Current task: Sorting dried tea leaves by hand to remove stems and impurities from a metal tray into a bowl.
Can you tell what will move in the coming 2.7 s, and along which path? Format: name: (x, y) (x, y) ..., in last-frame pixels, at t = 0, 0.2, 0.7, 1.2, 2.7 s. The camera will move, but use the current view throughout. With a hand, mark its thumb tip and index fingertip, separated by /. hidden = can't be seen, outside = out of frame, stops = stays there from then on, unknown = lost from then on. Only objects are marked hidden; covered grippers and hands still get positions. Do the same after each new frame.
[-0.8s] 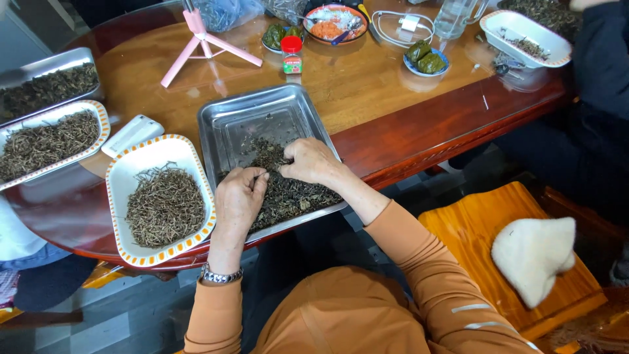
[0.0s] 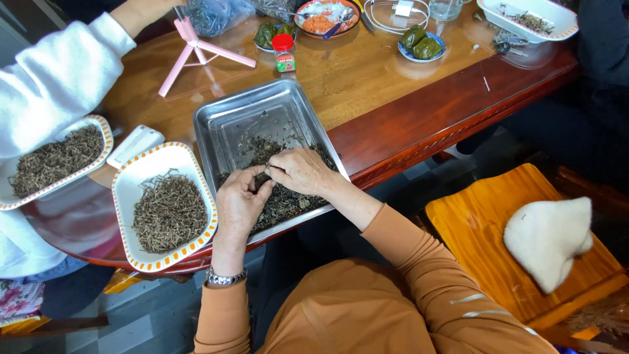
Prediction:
left hand: (273, 183)/(263, 172) (272, 184)/(263, 175) (275, 185)/(268, 172) (262, 179)/(257, 170) (233, 167)/(231, 161)
right hand: (270, 169)/(282, 174) (270, 172)/(281, 175) (274, 175)/(276, 165) (310, 166)/(306, 161) (275, 163)/(277, 166)

